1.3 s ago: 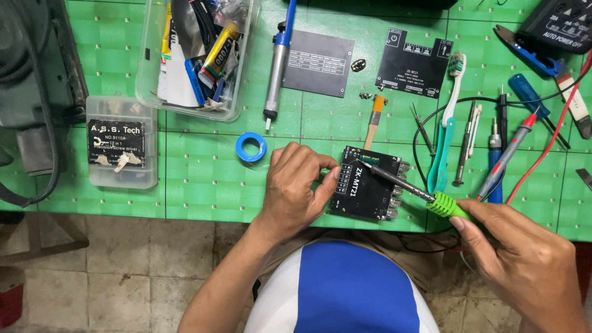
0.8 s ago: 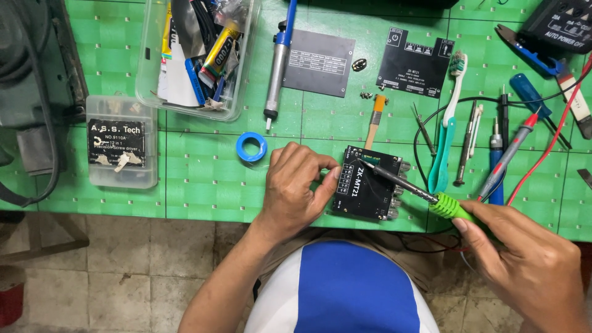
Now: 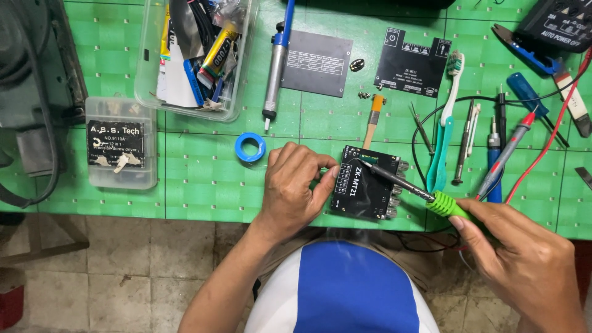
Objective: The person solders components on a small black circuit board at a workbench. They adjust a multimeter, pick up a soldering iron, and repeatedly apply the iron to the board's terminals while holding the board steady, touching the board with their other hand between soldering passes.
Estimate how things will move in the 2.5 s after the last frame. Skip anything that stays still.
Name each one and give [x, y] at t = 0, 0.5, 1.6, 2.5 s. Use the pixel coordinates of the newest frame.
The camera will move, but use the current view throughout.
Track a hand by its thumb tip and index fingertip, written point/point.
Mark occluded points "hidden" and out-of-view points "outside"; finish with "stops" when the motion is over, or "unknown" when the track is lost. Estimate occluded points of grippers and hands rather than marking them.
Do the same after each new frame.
green-handled soldering iron: [443, 204] [443, 204] [550, 217] hidden
left hand: [335, 165]/[330, 170] [337, 165]/[332, 170] [318, 150]/[316, 154] [301, 136]/[309, 127]
right hand: [456, 220]/[461, 203] [455, 220]/[459, 203] [561, 235]/[559, 220] unknown

